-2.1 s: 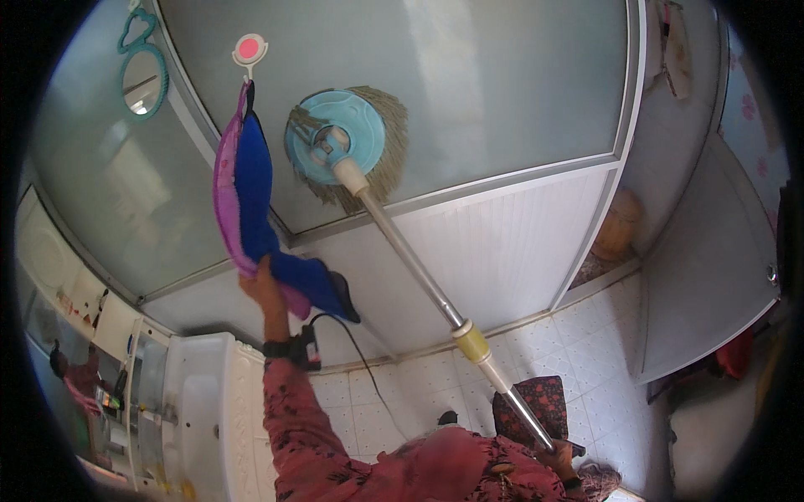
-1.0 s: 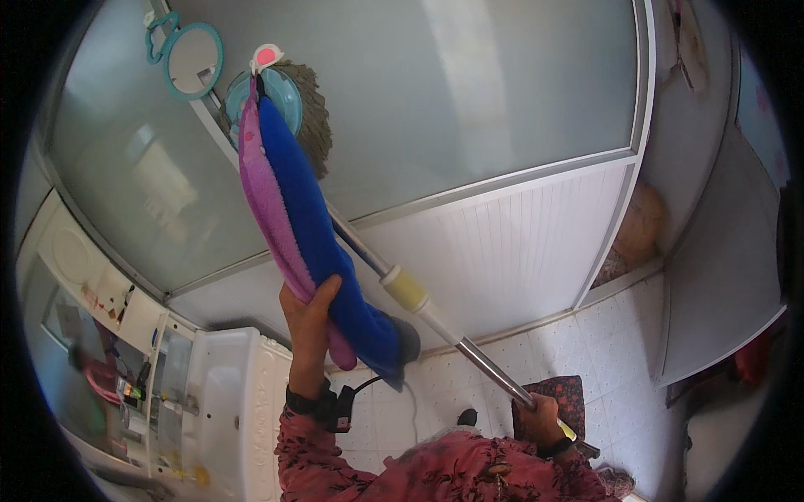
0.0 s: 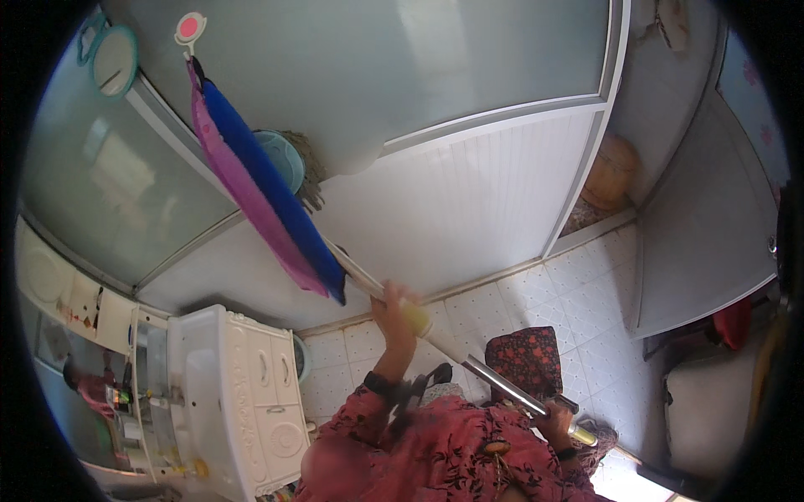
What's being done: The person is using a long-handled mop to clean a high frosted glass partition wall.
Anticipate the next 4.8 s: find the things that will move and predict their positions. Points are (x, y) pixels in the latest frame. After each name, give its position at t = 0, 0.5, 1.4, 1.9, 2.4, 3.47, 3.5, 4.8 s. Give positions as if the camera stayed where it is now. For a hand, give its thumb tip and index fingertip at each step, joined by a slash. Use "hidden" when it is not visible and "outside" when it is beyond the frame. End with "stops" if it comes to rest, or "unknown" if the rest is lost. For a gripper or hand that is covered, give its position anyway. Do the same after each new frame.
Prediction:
long-handled mop with round blue head: (413, 318) (486, 330) (413, 289) (526, 317) (470, 339) (556, 305) (554, 303) (295, 93)
left hand: (393, 282)/(392, 284) (491, 288)/(484, 294) (398, 242)/(393, 248) (535, 275)/(525, 281) (449, 302)/(446, 307) (572, 272)/(562, 274) (569, 270)/(558, 272) (400, 148)/(368, 130)
right hand: (534, 412)/(543, 410) (538, 439)/(544, 443) (522, 395)/(530, 396) (532, 440)/(537, 447) (542, 434)/(549, 435) (535, 440)/(540, 450) (534, 438)/(539, 448) (496, 294)/(508, 296)

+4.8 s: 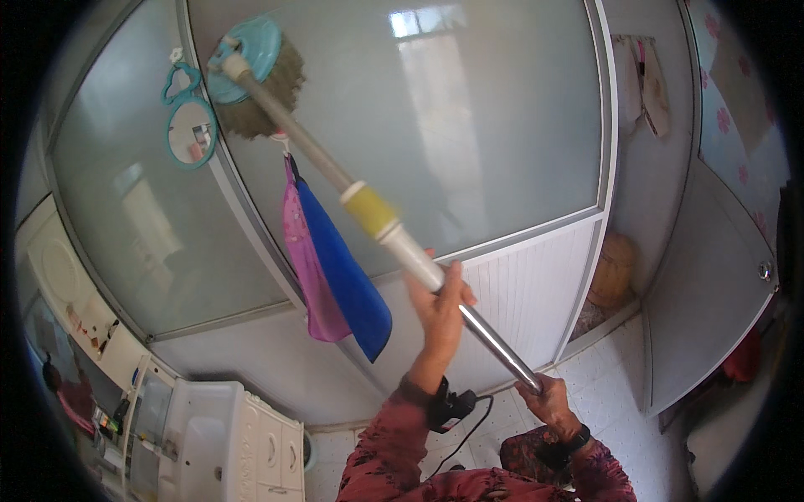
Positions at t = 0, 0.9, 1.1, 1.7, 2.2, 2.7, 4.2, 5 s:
long-handled mop with round blue head: (371, 211) (595, 252) (613, 284) (522, 272) (520, 393) (551, 428) (575, 454) (645, 374)
left hand: (458, 265)/(434, 250) (616, 319)/(604, 304) (619, 347)/(610, 334) (556, 303)/(547, 301) (563, 396)/(558, 400) (572, 428)/(568, 432) (577, 447)/(576, 464) (655, 363)/(656, 377)
right hand: (519, 382)/(529, 384) (556, 438)/(555, 450) (556, 458)/(556, 469) (546, 440)/(549, 447) outside outside unknown

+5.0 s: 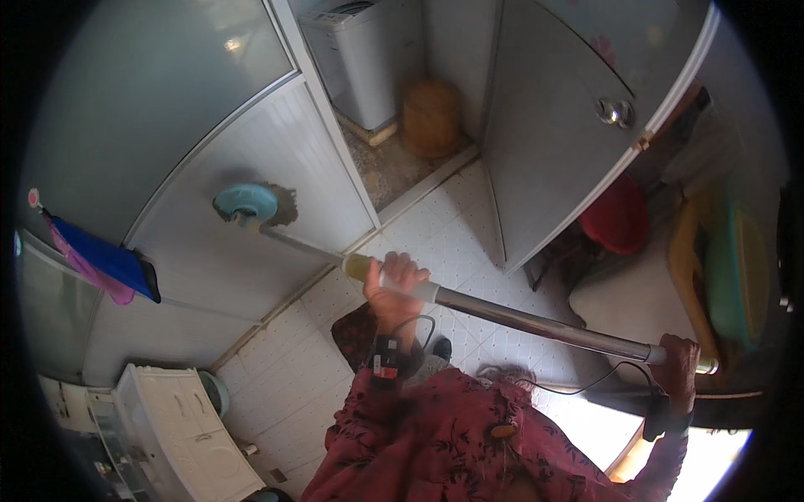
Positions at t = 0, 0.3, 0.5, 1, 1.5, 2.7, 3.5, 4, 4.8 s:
long-handled mop with round blue head: (359, 267) (383, 203) (386, 184) (323, 182) (192, 256) (412, 184) (209, 265) (291, 233) (382, 208)
left hand: (373, 250)/(390, 266) (397, 184)/(413, 199) (409, 169)/(426, 183) (330, 169)/(345, 179) (191, 257)/(206, 258) (423, 164)/(430, 175) (212, 265)/(226, 268) (307, 215)/(318, 226) (386, 191)/(391, 201)
right hand: (654, 352)/(663, 349) (669, 294)/(676, 291) (667, 262)/(673, 264) (597, 219)/(600, 217) (448, 221)/(452, 209) (625, 250)/(631, 247) (436, 230)/(442, 218) (558, 249)/(564, 239) (600, 247)/(603, 240)

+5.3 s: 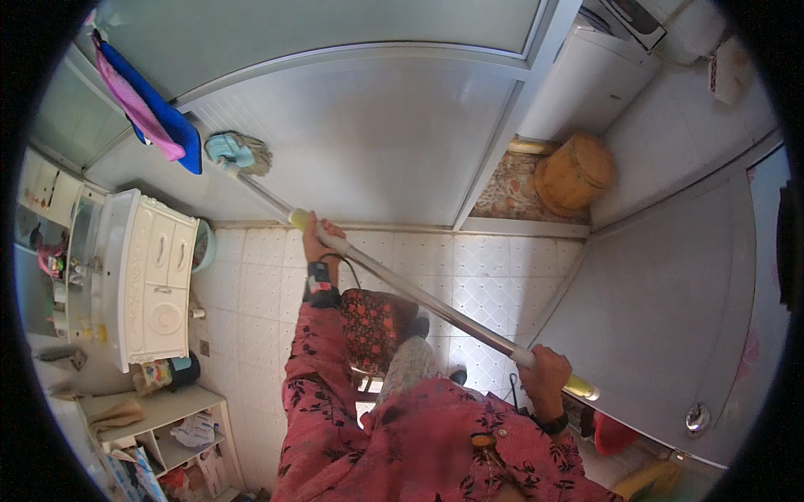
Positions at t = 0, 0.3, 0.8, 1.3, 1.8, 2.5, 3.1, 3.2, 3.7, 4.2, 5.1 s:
long-handled mop with round blue head: (300, 220) (326, 224) (466, 271) (339, 230) (286, 212) (324, 201) (369, 208) (379, 219) (344, 203) (422, 207) (408, 199)
left hand: (304, 206)/(314, 217) (351, 214)/(355, 228) (498, 288)/(499, 280) (360, 220)/(360, 222) (324, 215)/(330, 220) (369, 199)/(374, 201) (415, 209)/(420, 214) (426, 219)/(430, 224) (380, 195)/(395, 198) (435, 202)/(454, 204) (406, 205)/(433, 194)
right hand: (521, 357)/(532, 354) (548, 384)/(560, 379) (558, 452)/(577, 441) (532, 385)/(550, 379) (495, 320)/(513, 311) (565, 280)/(577, 265) (569, 279)/(568, 262) (551, 285)/(552, 271) (527, 263)/(530, 242) (598, 256)/(594, 241) (579, 244)/(573, 234)

